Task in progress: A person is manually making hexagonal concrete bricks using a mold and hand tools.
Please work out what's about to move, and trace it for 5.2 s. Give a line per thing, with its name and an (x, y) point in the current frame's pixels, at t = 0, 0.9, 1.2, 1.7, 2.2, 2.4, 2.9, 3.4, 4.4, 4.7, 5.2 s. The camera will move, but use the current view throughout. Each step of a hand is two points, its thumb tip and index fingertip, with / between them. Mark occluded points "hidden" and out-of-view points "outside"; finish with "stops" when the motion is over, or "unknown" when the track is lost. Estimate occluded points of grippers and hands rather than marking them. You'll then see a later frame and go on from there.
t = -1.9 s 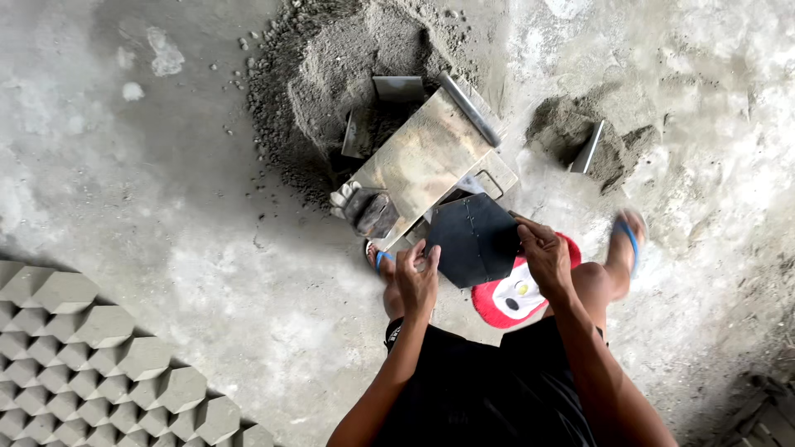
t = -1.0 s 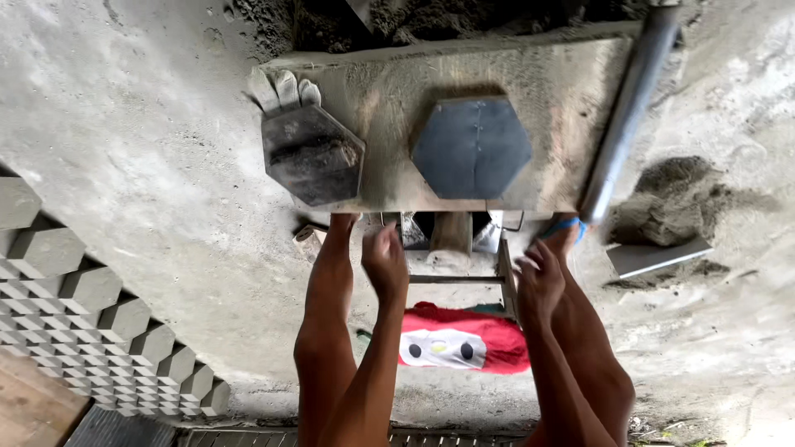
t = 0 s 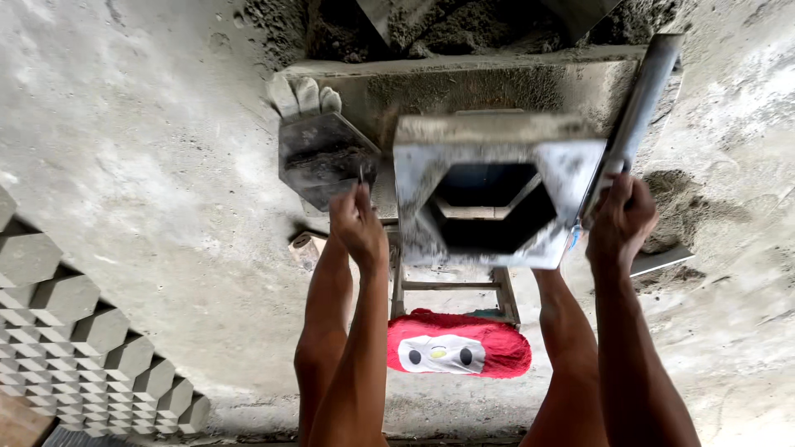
square metal mold with hexagonal cavity: (491, 201) (503, 163) (501, 133) (492, 123) stops
rectangular metal scraper: (395, 19) (395, 19) (395, 19) outside outside outside outside outside outside (472, 51) (432, 114)
rectangular metal scraper: (581, 15) (581, 15) (581, 15) (581, 15) outside outside outside outside outside (653, 129) (492, 154)
left hand: (364, 190)/(367, 195) (432, 166)/(404, 141) (430, 177)/(402, 151) (423, 10)/outside outside outside outside (389, 17)/(395, 24) (427, 72)/(437, 73) (443, 109)/(445, 75) (420, 177)/(414, 141)
right hand: (624, 174)/(607, 200) (661, 122)/(638, 149) (624, 157)/(607, 159) (683, 17)/(678, 5) outside outside outside outside (640, 50)/(631, 60) (641, 147)/(623, 153) (529, 165)/(486, 145)

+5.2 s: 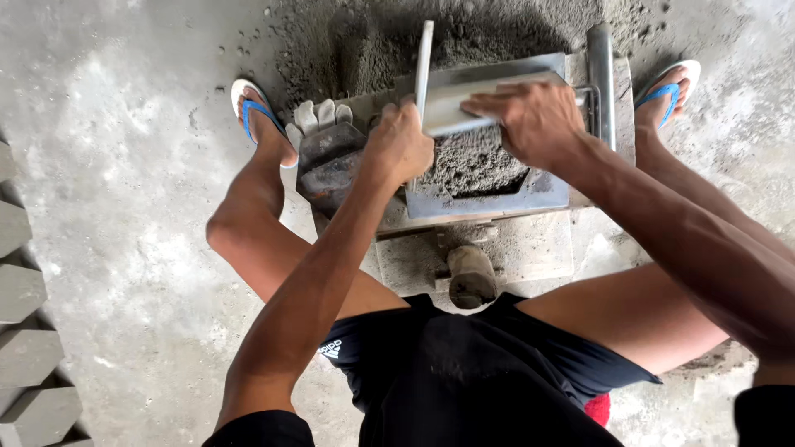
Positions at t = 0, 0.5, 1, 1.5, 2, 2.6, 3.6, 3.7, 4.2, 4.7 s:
rectangular metal scraper: (422, 77) (425, 70) (396, 88) (409, 86) (419, 83) (355, 151) (421, 20) (430, 30) stops
rectangular metal scraper: (478, 107) (574, 99) (487, 84) (472, 88) (564, 107) (638, 189) (490, 2) (475, 10) stops
left hand: (420, 140)/(412, 115) (419, 130)/(406, 99) (400, 128)/(394, 120) (418, 135)/(402, 105) (421, 137)/(401, 99) (358, 169)/(351, 152) (405, 28)/(381, 13) (400, 48)/(388, 60) (262, 160)/(247, 177) (337, 311)/(306, 314)
right hand: (513, 108)/(471, 96) (603, 146)/(587, 78) (517, 74)/(542, 85) (532, 70)/(558, 96) (589, 153)/(595, 128) (636, 191)/(648, 193) outside (600, 47)/(607, 63) (528, 88)/(523, 68) (255, 348)/(254, 343)

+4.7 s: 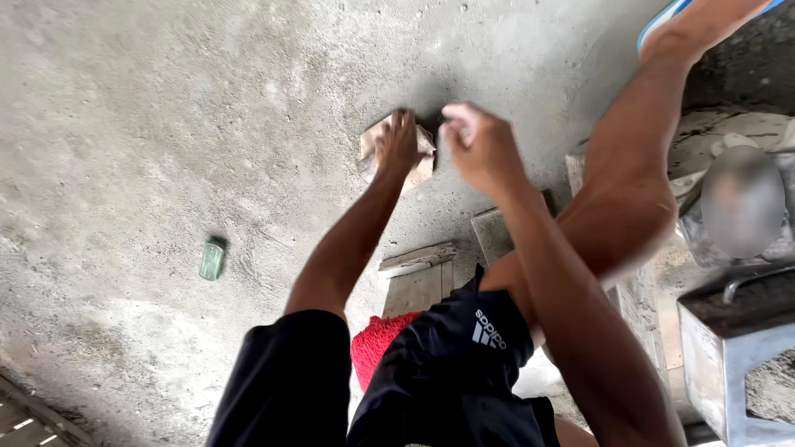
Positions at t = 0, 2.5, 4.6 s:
light wooden hexagonal tamper: (397, 150) outside (716, 184)
left hand: (432, 153)/(413, 107) (774, 334)/outside (623, 153)/(634, 89)
right hand: (454, 120)/(451, 108) outside (662, 161)/(717, 119)

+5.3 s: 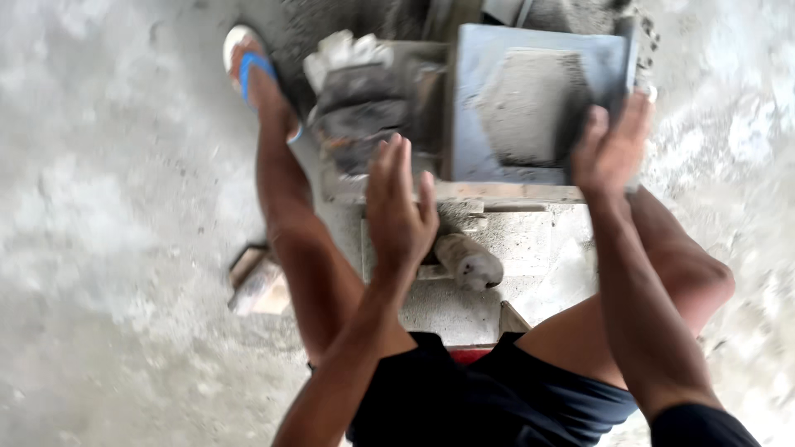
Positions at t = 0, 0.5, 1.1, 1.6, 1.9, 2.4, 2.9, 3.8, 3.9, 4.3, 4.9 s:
wide metal smoothing scraper: hidden hidden (653, 307) (576, 330) (612, 351) outside (703, 90) (528, 174) (520, 137) (576, 88) (592, 126)
left hand: (423, 172)/(405, 142) (644, 94)/(645, 49) outside (777, 335)/(781, 333) outside (736, 109)/(730, 90) (541, 106)/(514, 66) (392, 122)/(384, 79) (415, 118)/(408, 77) (515, 87)/(514, 46) (498, 98)/(497, 58)
right hand: (577, 105)/(613, 83) outside (665, 320)/(650, 322) (593, 326)/(585, 326) (630, 346)/(626, 353) outside (703, 117)/(699, 163) (527, 170)/(532, 133) (513, 141)/(513, 91) (614, 63)/(672, 18) (612, 134)/(637, 125)

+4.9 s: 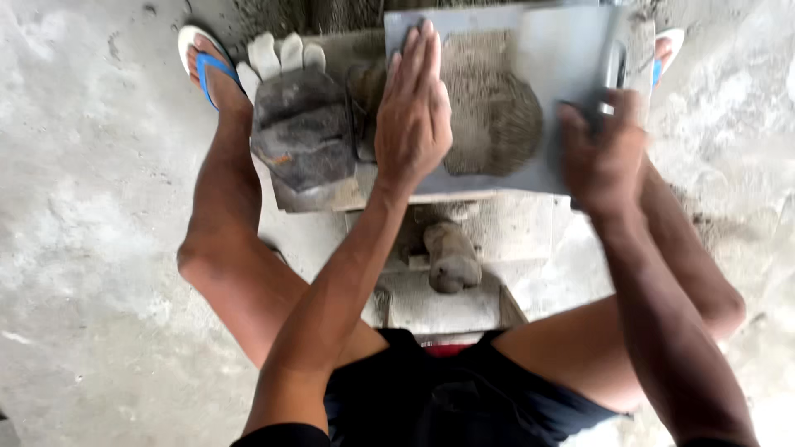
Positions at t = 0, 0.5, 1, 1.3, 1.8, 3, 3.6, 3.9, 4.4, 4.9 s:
wide metal smoothing scraper: (569, 93) (497, 112) (580, 50) (613, 77) (452, 96) (719, 286) stops
dark hexagonal press lid with handle: (303, 129) (303, 129) (303, 129) (303, 129) (303, 129) (303, 129) (311, 128) (305, 136) (455, 107) (484, 97)
steel pipe: (614, 75) (614, 75) (614, 75) (614, 75) (614, 75) (614, 75) (614, 75) (614, 75) (583, 93) (581, 90)
left hand: (435, 83)/(430, 34) (404, 93)/(404, 44) (446, 84)/(446, 33) (443, 88)/(437, 38) (431, 77)/(408, 22) outside (333, 130)/(299, 103) (335, 154)/(301, 127) (491, 137)/(469, 85) (527, 126)/(498, 92)
right hand: (586, 105)/(619, 91) (509, 107)/(581, 62) (600, 59)/(637, 61) (634, 87)/(637, 84) (480, 110)/(488, 146) outside (383, 144)/(372, 122) (504, 155)/(497, 130) (621, 122)/(620, 118) (611, 132)/(608, 120)

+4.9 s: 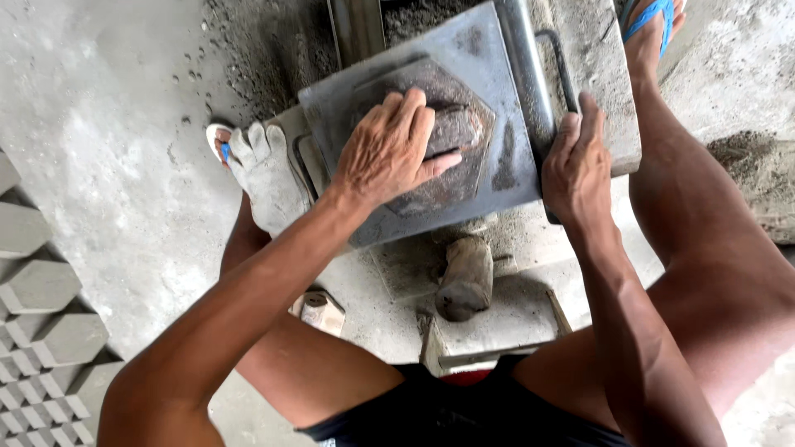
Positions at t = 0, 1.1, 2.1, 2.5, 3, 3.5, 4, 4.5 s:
square metal mold with hexagonal cavity: (420, 129) (420, 129) (420, 129) (420, 129) (432, 145) (450, 212) (439, 198) (475, 291)
dark hexagonal press lid with handle: (420, 137) (404, 149) (404, 149) (404, 149) (431, 151) (444, 218) (423, 201) (471, 310)
steel pipe: (532, 93) (417, 218) (448, 232) (511, 231) (592, 153) stops
left hand: (458, 159)/(419, 134) (438, 215)/(358, 127) (435, 222)/(360, 128) (405, 197)/(334, 119) (314, 137)/(316, 147) (334, 230)/(352, 237) (316, 144)/(313, 127) (366, 285)/(382, 286)
right hand: (575, 130)/(577, 113) (414, 188)/(447, 182) (413, 207)/(447, 223) (502, 180)/(489, 212) (572, 87)/(588, 63) (511, 75)/(504, 71) (562, 198)/(558, 188) (591, 247)/(577, 258)

